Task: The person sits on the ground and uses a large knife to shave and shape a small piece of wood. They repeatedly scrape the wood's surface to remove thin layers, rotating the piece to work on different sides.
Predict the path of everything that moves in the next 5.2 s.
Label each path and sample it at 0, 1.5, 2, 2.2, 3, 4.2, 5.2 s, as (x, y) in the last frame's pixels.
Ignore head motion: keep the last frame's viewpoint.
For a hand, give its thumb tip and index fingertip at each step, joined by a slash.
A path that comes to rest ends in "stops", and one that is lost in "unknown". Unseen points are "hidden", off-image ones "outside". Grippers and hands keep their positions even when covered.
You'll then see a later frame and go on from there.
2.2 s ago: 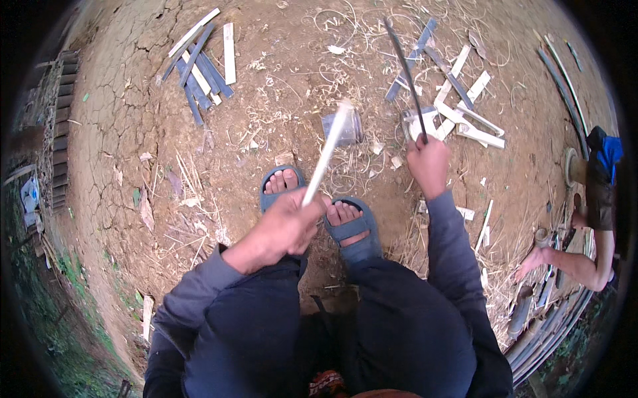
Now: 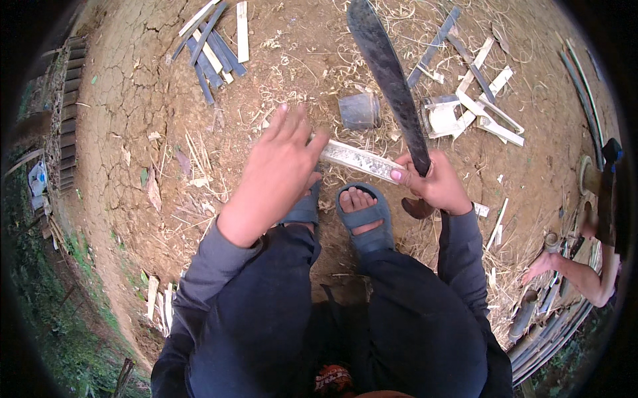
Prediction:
machete with wooden handle: (398, 99) (345, 124) (345, 112) (414, 80) (307, 185) (302, 164) (424, 95)
flat bamboo strip: (334, 152) (365, 152) (367, 141) (383, 158) (367, 147) (356, 140) (368, 137)
left hand: (316, 160)/(323, 133) (365, 197)/(356, 188) (363, 199)/(356, 188) (361, 199)/(354, 193) (364, 200)/(355, 196) (357, 191)/(351, 183) (352, 167)/(345, 157)
right hand: (392, 173)/(397, 171) (402, 152)/(401, 153) (401, 145)/(408, 148) (433, 134)/(436, 138) (365, 182)/(372, 178) (363, 181)/(367, 177) (405, 129)/(409, 158)

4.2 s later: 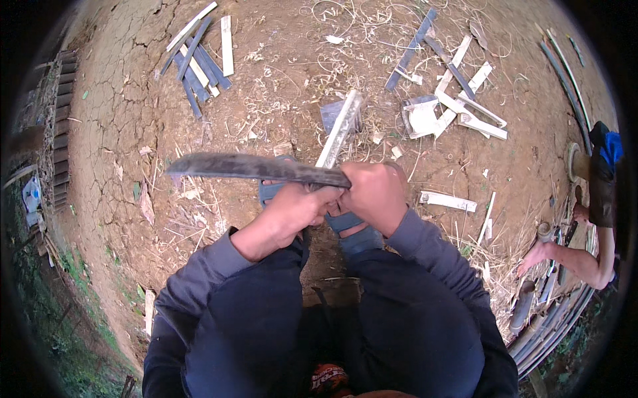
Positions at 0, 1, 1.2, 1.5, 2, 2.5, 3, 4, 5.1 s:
machete with wooden handle: (284, 171) (399, 95) (420, 102) (425, 134) (348, 150) (276, 170) (282, 187) (281, 157) (292, 152)
flat bamboo strip: (334, 144) (345, 141) (349, 144) (332, 125) (288, 183) (302, 197) (297, 200) (306, 188) (302, 196)
left hand: (338, 193)/(332, 186) (331, 170)/(324, 161) (328, 170)/(319, 149) (298, 127)/(308, 120) (280, 141)/(303, 154) (316, 191)/(314, 198) (329, 218)/(312, 199) (318, 190)/(327, 194) (326, 224)/(306, 208)
right hand: (344, 184)/(349, 180) (382, 130)/(387, 157) (385, 124)/(392, 142) (384, 129)/(387, 158) (353, 169)/(357, 179) (318, 183)/(353, 177) (324, 185)/(358, 175) stops

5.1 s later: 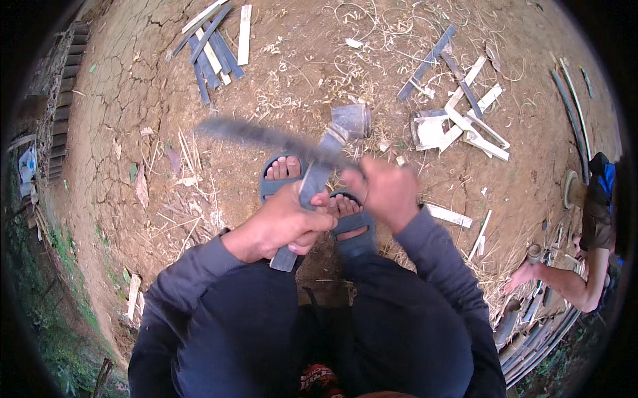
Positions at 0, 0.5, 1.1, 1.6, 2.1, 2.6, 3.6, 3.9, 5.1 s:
machete with wooden handle: (304, 149) (374, 125) (303, 132) (321, 113) (303, 158) (341, 111) (396, 115) (387, 125) (435, 120)
flat bamboo strip: (311, 194) (310, 192) (302, 197) (324, 183) (313, 193) (325, 195) (319, 191) (309, 174) (295, 133)
left hand: (332, 225)/(314, 207) (334, 227)/(310, 212) (327, 206)/(314, 203) (345, 212)/(325, 210) (338, 214)/(317, 217) (339, 224)/(322, 227) (315, 175)/(329, 220) (297, 152)/(324, 190) (290, 164)/(296, 189)
right hand: (335, 182)/(369, 181) (375, 152)/(384, 168) (330, 176)/(359, 177) (369, 163)/(380, 179) (349, 171)/(383, 178) (383, 159)/(390, 176) (398, 149)/(389, 179) (389, 160)/(378, 191) (418, 165)/(401, 166)

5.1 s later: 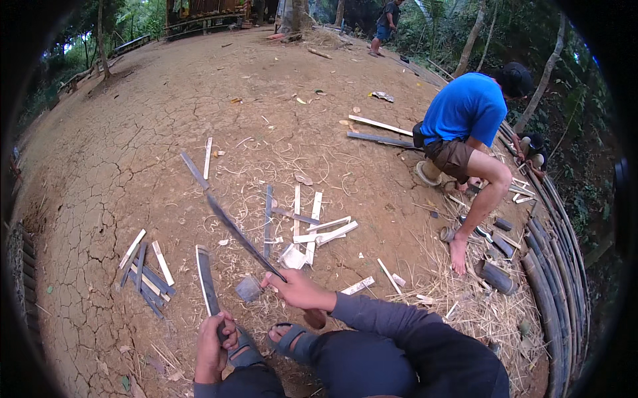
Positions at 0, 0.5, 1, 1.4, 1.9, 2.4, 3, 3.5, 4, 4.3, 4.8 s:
machete with wooden handle: (257, 255) (202, 269) (220, 289) (230, 272) (231, 299) (240, 280) (250, 257) (273, 254) (245, 260) (233, 306) (252, 250)
flat bamboo strip: (210, 297) (214, 243) (243, 264) (246, 270) (244, 267) (252, 270) (203, 274) (247, 282) (249, 278) (255, 276) (258, 276)
left hand: (216, 311)/(226, 322) (223, 274)/(230, 277) (251, 297)/(252, 294) (251, 298)/(249, 303) (250, 297)/(247, 299) (256, 297)/(254, 308) (219, 273)/(238, 271) (243, 293)/(237, 270) (265, 294)/(257, 293) (271, 302)/(264, 293) (271, 306)/(268, 293)
right hand: (262, 276)/(264, 284) (220, 273)/(241, 265) (242, 282)/(262, 279) (250, 279)/(265, 281) (253, 296)/(269, 288) (273, 248)/(284, 257) (255, 282)/(259, 294) (280, 278)/(285, 280) (270, 272)/(280, 280) (260, 304)/(276, 298) (277, 263)/(294, 268)

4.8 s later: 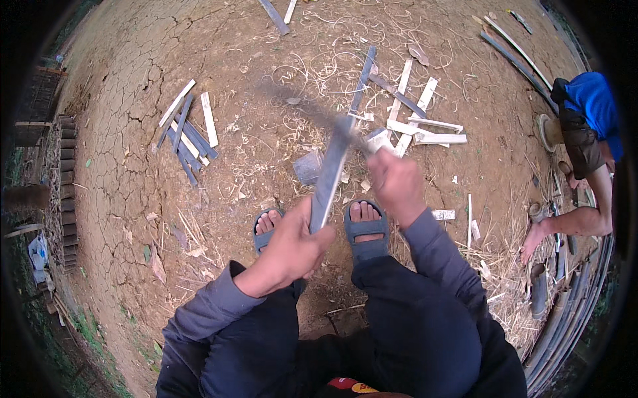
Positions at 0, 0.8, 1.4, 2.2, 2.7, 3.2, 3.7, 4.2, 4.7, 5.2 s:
machete with wooden handle: (334, 127) (284, 209) (329, 159) (320, 164) (350, 142) (296, 194) (289, 203) (396, 104) (359, 142) (486, 102)
flat bamboo strip: (331, 174) (318, 177) (306, 191) (270, 165) (310, 184) (305, 199) (316, 194) (298, 186) (332, 190) (428, 159)
left hand: (334, 228)/(336, 203) (335, 238)/(327, 230) (323, 236)/(306, 235) (279, 167)/(304, 177) (294, 202)/(293, 178) (298, 195)/(315, 211) (310, 203)/(323, 221) (296, 191)/(313, 203) (204, 275)/(197, 280) (290, 316)/(289, 319)
right hand: (366, 160)/(385, 172) (320, 219)/(347, 207) (352, 174)/(377, 175) (312, 212)/(321, 218) (362, 186)/(366, 181) (334, 207)/(345, 200) (345, 193)/(351, 191) (377, 157)/(388, 167) (336, 193)/(336, 190) (448, 138)/(446, 136)

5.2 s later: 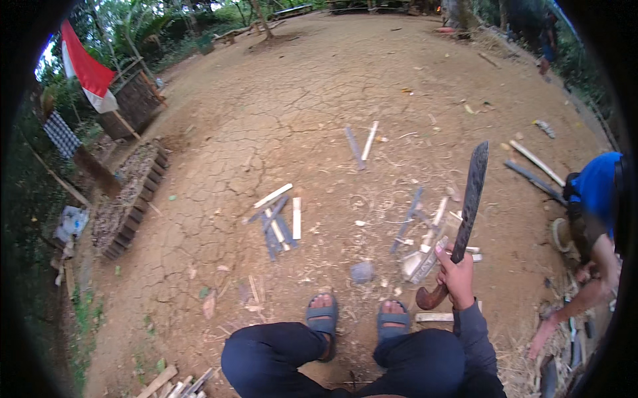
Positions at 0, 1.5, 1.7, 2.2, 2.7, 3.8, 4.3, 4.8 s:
machete with wooden handle: (466, 225) (394, 191) (365, 219) (384, 226) (350, 256) (362, 246) (341, 277) hidden
flat bamboo strip: (429, 262) (371, 234) (355, 258) (362, 262) (365, 250) (362, 247) (367, 255) (377, 269)
left hand: (321, 357)/(316, 364) (299, 237)/(296, 237) (347, 228)/(344, 229) (342, 270)/(346, 266) (360, 269)/(367, 273) (360, 269)/(367, 277) (362, 284)/(366, 290) (353, 285)/(357, 293)
right hand: (440, 248)/(442, 249) (370, 225)/(381, 232) (354, 255)/(361, 260) (386, 252)/(396, 240) (366, 273)/(382, 276) (381, 266)/(394, 273) (360, 290)/(382, 283) (432, 258)/(440, 268)

